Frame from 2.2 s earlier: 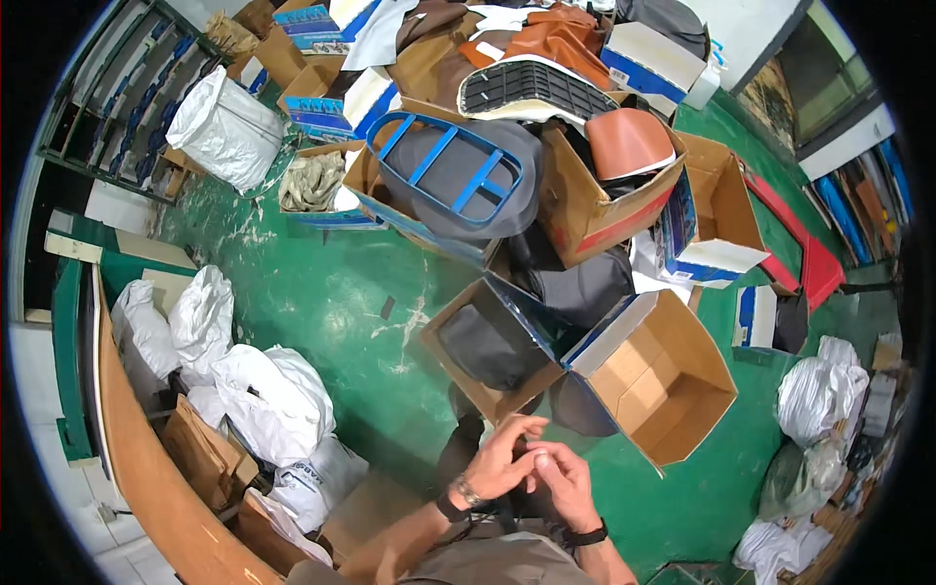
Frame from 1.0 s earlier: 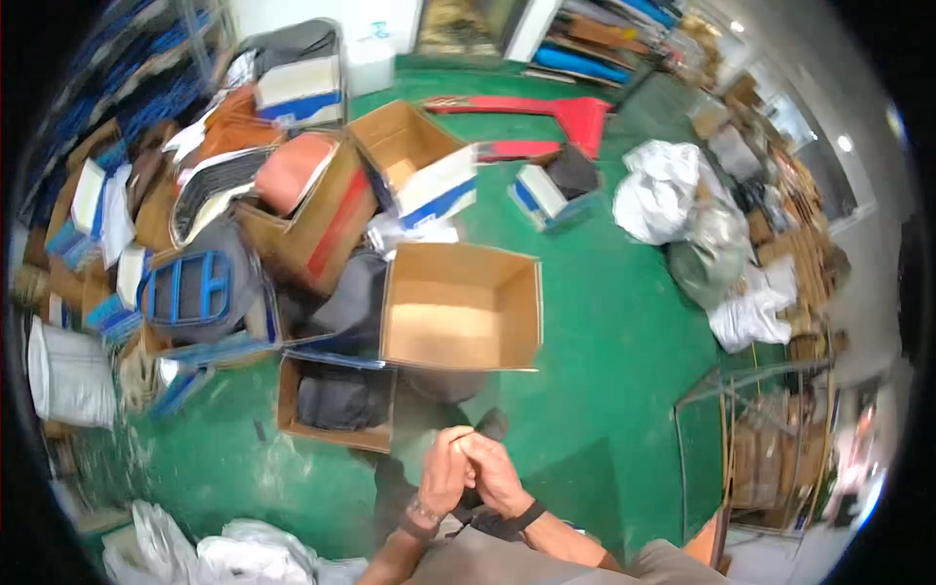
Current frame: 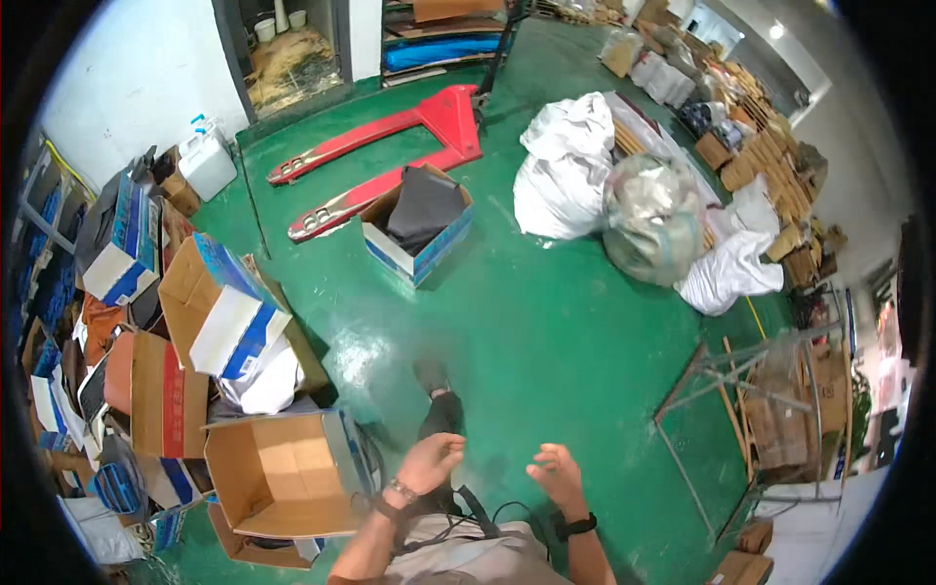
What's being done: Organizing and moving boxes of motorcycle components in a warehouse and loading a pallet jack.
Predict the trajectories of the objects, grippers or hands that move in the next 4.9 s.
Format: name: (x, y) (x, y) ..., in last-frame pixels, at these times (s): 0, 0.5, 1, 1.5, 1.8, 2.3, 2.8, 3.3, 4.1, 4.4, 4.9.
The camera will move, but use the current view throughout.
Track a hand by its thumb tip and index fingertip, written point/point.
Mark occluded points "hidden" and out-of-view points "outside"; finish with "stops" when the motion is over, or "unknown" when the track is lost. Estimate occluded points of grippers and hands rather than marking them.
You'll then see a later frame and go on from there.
blue and white cardboard box of gray seat covers: (418, 231) (418, 231) (418, 231) (418, 231) (418, 231) (418, 231) (418, 231) (418, 231) (418, 231) (427, 229) (430, 250)
small black seat cover: (429, 199) (429, 199) (429, 199) (418, 195) (418, 198) (416, 226) hidden hidden hidden hidden hidden
stack of gray seat covers: (414, 224) (414, 224) (414, 224) (414, 224) (414, 224) (414, 224) (414, 224) (428, 221) (428, 213) (431, 218) (437, 239)
left hand: (462, 454)/(460, 440) (426, 246)/(427, 248) (422, 207)/(415, 215) (425, 199)/(420, 205) (419, 206)/(419, 209) (414, 227)/(413, 235) (426, 247)/(411, 260) (427, 231)/(423, 254) (427, 218)/(424, 239) (402, 249)/(389, 260) (398, 278)/(391, 289)
right hand: (534, 467)/(543, 454) (583, 373)/(584, 379) (581, 249)/(581, 254) (584, 225)/(585, 231) (563, 214)/(563, 219) (553, 192)/(553, 197) (532, 165)/(533, 168) (444, 176)/(440, 175) (429, 182)/(421, 171) (445, 177)/(449, 177) (450, 190)/(456, 191)

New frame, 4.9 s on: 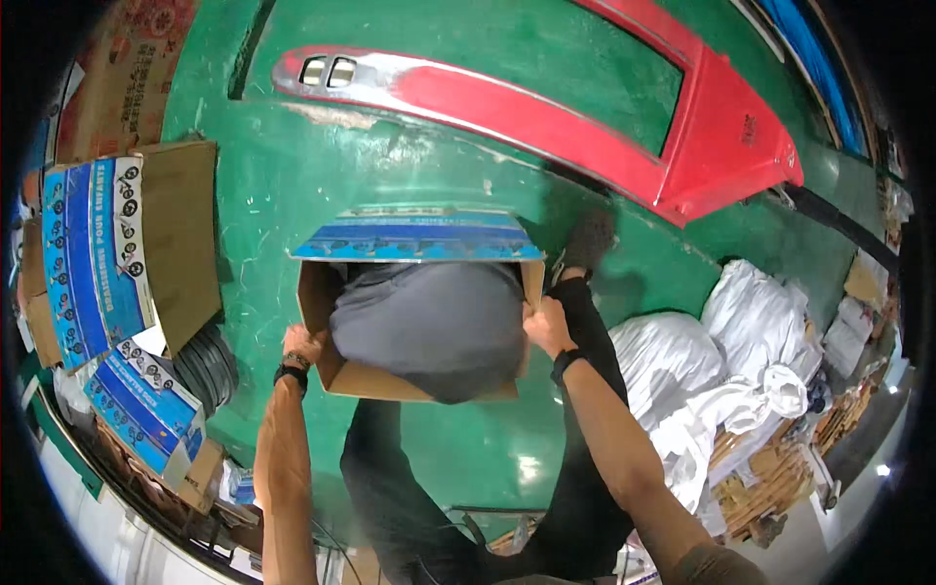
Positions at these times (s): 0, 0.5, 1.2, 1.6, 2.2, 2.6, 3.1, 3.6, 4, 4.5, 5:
blue and white cardboard box of gray seat covers: (420, 307) (443, 288) (598, 133) (588, 126) (583, 126) (585, 127) (615, 115) (669, 77) (667, 62) (681, 73) (681, 79)
stack of gray seat covers: (430, 328) (445, 317) (588, 160) (576, 146) (560, 145) (567, 136) (600, 126) (656, 65) (660, 57) (676, 67) (676, 72)
left hand: (324, 335)/(310, 332) (316, 300)/(303, 295) (541, 25)/(535, 21) (547, 20)/(543, 17) (526, 21)/(521, 15) (545, 27)/(535, 21) outside outside outside outside outside
right hand: (527, 306)/(536, 313) (546, 318)/(554, 329) (626, 249)/(620, 251) (611, 241)/(611, 240) (610, 236)/(609, 241) (609, 247)/(606, 256) (625, 241)/(622, 239) (671, 165)/(664, 167) (673, 155)/(665, 158) (688, 165)/(682, 170) (687, 166)/(681, 170)

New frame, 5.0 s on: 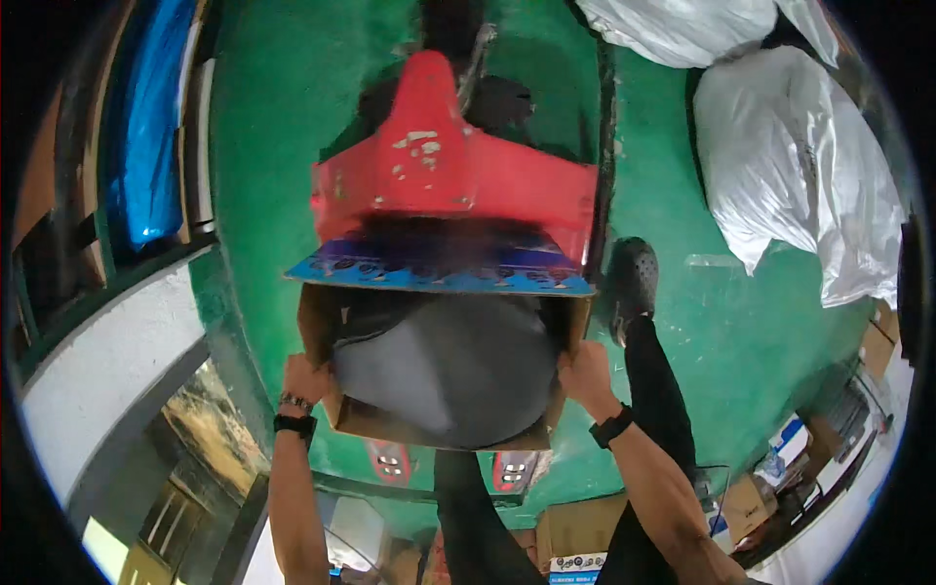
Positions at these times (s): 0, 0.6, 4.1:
blue and white cardboard box of gray seat covers: (443, 348) (440, 344) (385, 296)
stack of gray seat covers: (446, 369) (459, 368) outside
left hand: (323, 366)/(316, 370) (331, 367)/(320, 370) (665, 553)/(672, 533)
right hand: (560, 354)/(569, 361) (562, 348)/(571, 354) (633, 559)/(627, 551)

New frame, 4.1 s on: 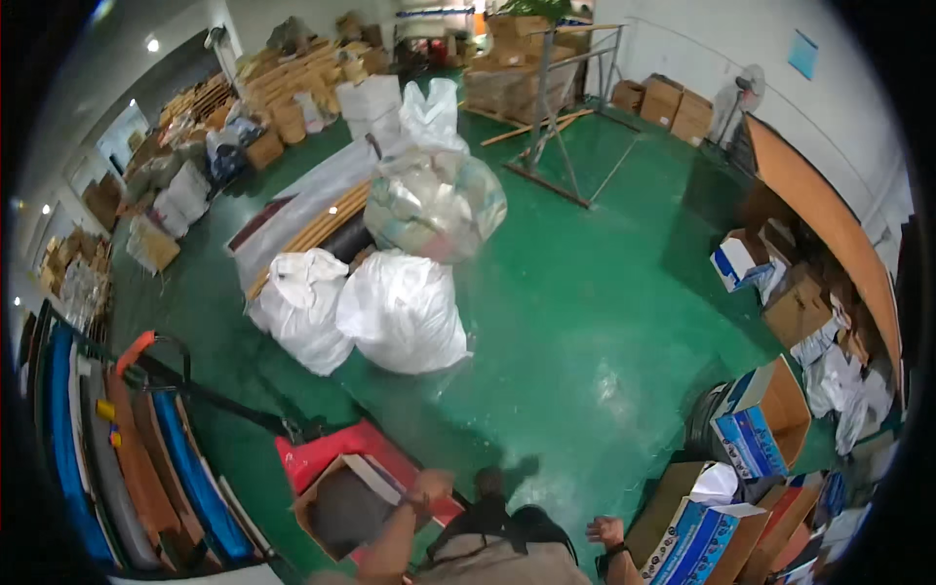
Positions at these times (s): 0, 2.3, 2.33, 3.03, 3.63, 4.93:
dark gray leather seat cover: hidden (771, 443) (771, 443) (771, 443) (770, 436) (799, 324)
left hand: (452, 493)/(451, 484) (757, 247)/(754, 250) (757, 247)/(754, 250) (802, 289)/(797, 289) (813, 295)/(809, 293) (830, 318)/(822, 321)
right hand: (596, 520)/(593, 521) (816, 346)/(814, 345) (816, 352)/(813, 351) (778, 424)/(781, 437) (777, 438)/(778, 441) (826, 307)/(825, 309)

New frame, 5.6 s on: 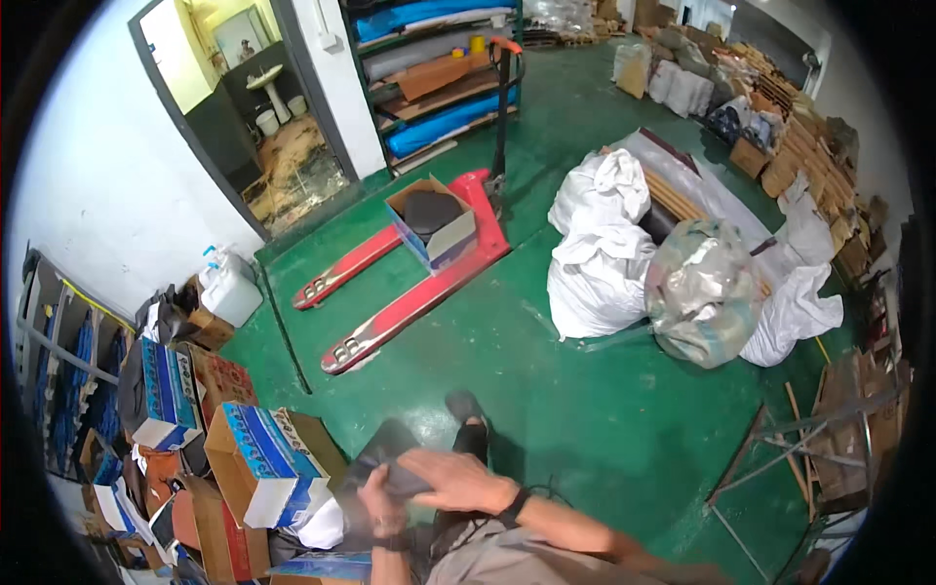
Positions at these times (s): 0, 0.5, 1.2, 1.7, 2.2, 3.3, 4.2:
dark gray leather seat cover: (383, 462) (413, 257) (433, 171) (416, 189) (433, 202) (423, 197) (418, 188)
left hand: (383, 468)/(385, 464) (390, 262)/(386, 263) (415, 178)/(411, 179) (413, 201)/(411, 208) (415, 216)/(414, 226) (406, 224)/(393, 217) (413, 225)/(401, 217)
right hand: (427, 495)/(417, 457) (591, 469)/(590, 477) (605, 284)/(605, 295) (611, 294)/(612, 305) (596, 270)/(600, 283) (456, 199)/(457, 197) (469, 209)/(471, 207)

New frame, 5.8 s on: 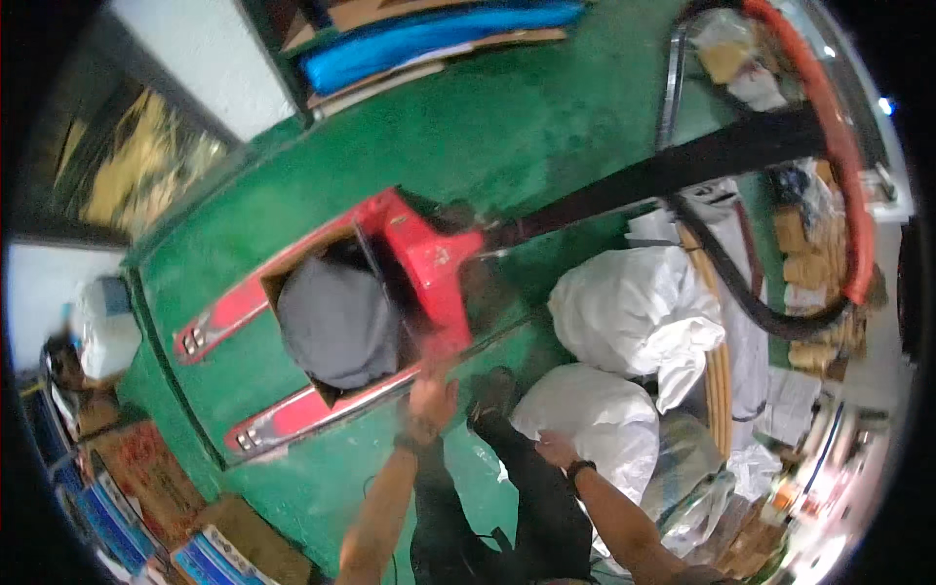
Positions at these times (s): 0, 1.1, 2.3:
red pallet jack: (427, 271) (682, 227) outside
left hand: (494, 368)/(494, 347) (836, 115)/(795, 64) (780, 2)/(779, 10)
right hand: (570, 437)/(573, 425) (690, 329)/(684, 329) outside

